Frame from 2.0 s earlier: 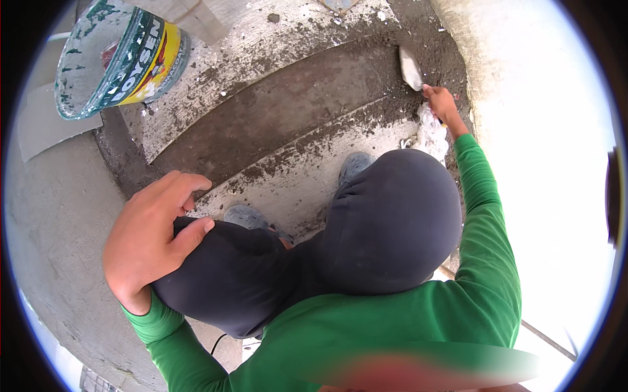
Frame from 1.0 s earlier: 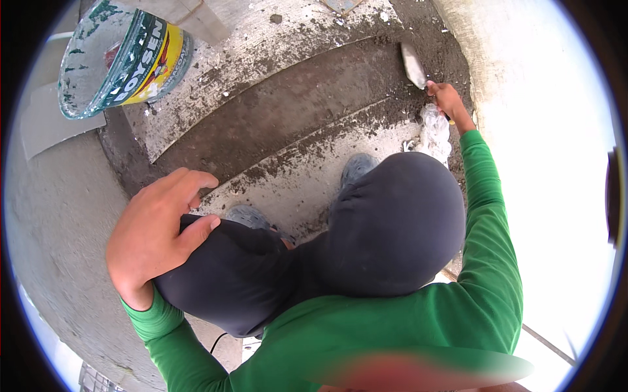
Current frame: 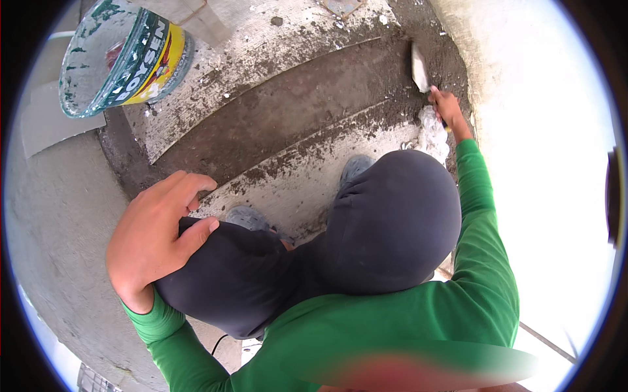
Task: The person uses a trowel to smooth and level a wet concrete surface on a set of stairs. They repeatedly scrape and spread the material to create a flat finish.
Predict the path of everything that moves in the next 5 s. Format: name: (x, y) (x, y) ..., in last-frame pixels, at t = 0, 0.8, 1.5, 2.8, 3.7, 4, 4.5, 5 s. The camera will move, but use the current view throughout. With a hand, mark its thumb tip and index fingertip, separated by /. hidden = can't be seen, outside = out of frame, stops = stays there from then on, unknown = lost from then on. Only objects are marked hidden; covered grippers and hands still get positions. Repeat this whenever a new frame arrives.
pointed steel trowel with yellow and black handle: (420, 76) (409, 75) (398, 57) (344, 60) (420, 86) (331, 111) (394, 74) (285, 76)
left hand: (212, 226)/(211, 189) (218, 217)/(217, 180) (214, 218)/(213, 181) (338, 101)/(331, 105) (407, 74)/(398, 62) (321, 93)/(319, 74) (376, 67)/(366, 54) (264, 100)/(260, 91)
right hand: (430, 88)/(428, 102) (426, 83)/(431, 95) (418, 67)/(409, 75) (332, 99)/(325, 86) (354, 197)/(356, 192) (350, 191)/(352, 186) (352, 183)/(353, 177) (389, 187)/(406, 189)

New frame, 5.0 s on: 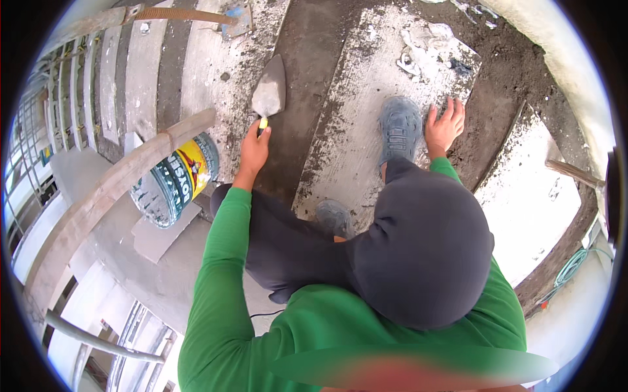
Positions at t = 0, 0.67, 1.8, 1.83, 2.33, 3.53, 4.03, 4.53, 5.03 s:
pointed steel trowel with yellow and black handle: (268, 99) (311, 60) (278, 65) (280, 71) (291, 75) (311, 27) (328, 14) (287, 70) (293, 48)
left hand: (269, 127)/(265, 121) (310, 87)/(303, 82) (288, 75)/(284, 73) (289, 83)/(284, 82) (302, 90)/(297, 90) (313, 49)/(305, 49) (331, 24)/(327, 27) (285, 89)/(279, 84) (294, 74)/(288, 69)

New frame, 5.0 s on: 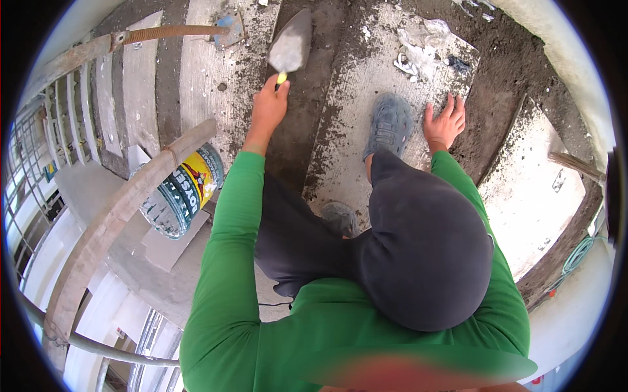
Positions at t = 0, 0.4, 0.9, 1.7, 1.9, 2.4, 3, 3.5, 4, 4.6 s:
pointed steel trowel with yellow and black handle: (286, 56) (309, 30) (316, 27) (314, 30) (321, 30) (286, 88) (310, 78) (283, 98) (291, 82) (280, 108)
left hand: (290, 83)/(283, 77) (305, 58)/(298, 52) (314, 51)/(304, 47) (315, 52)/(306, 50) (319, 49)/(309, 46) (293, 106)/(285, 100) (309, 107)/(299, 99) (289, 125)/(281, 119) (299, 111)/(289, 106) (292, 129)/(284, 127)

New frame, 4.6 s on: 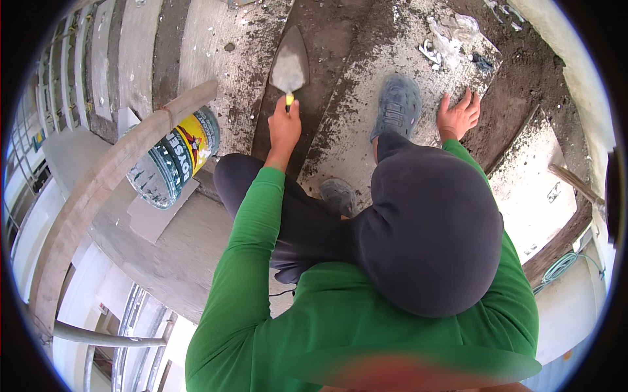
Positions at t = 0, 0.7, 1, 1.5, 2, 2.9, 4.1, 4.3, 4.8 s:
pointed steel trowel with yellow and black handle: (289, 75) (323, 42) (316, 71) (326, 50) (326, 51) (312, 64) (257, 152) (266, 132) (263, 126)
left hand: (301, 99)/(291, 96) (326, 70)/(316, 67) (319, 95)/(309, 90) (327, 77)/(316, 72) (324, 79)/(316, 71) (316, 89)/(306, 81) (241, 148)/(237, 138) (257, 120)/(253, 110) (251, 109)/(241, 106)

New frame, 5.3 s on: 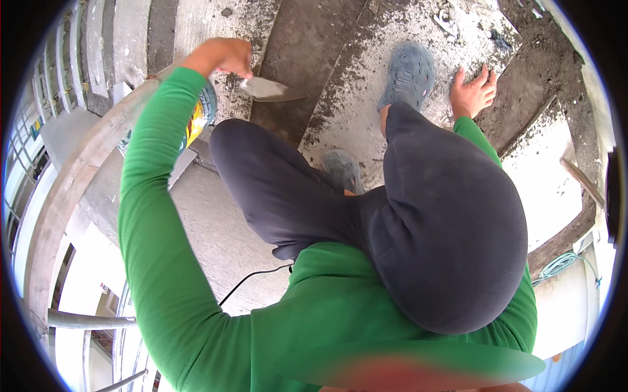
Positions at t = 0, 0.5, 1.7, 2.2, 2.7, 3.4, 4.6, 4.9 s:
pointed steel trowel with yellow and black handle: (258, 88) (260, 70) (295, 54) outside (288, 22) outside (249, 40) (238, 35)
left hand: (246, 72)/(240, 69) (235, 70)/(238, 58) (267, 52)/(268, 44) outside (290, 51)/(282, 42) outside (293, 34)/(304, 36) (241, 60)/(232, 60)
right hand: (458, 66)/(484, 63) (459, 65)/(485, 63) (458, 68)/(483, 65) (457, 68)/(481, 64) (456, 70)/(480, 66) (458, 67)/(482, 63) (306, 42)/(299, 38) (442, 31)/(452, 24)

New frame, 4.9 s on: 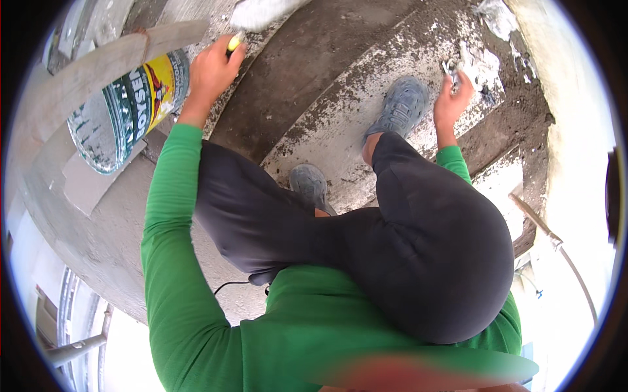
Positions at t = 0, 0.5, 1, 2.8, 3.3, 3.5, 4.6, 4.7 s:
pointed steel trowel with yellow and black handle: (253, 16) (333, 67) (347, 47) (367, 41) (361, 42) (372, 37) (348, 50) (352, 51)
left hand: (245, 44)/(234, 41) (310, 76)/(292, 73) (329, 56)/(308, 55) (341, 44)/(319, 39) (339, 42)/(317, 40) (353, 41)/(330, 38) (326, 58)/(304, 54) (330, 59)/(308, 57)
right hand: (444, 77)/(455, 73) (441, 111)/(460, 116) stops

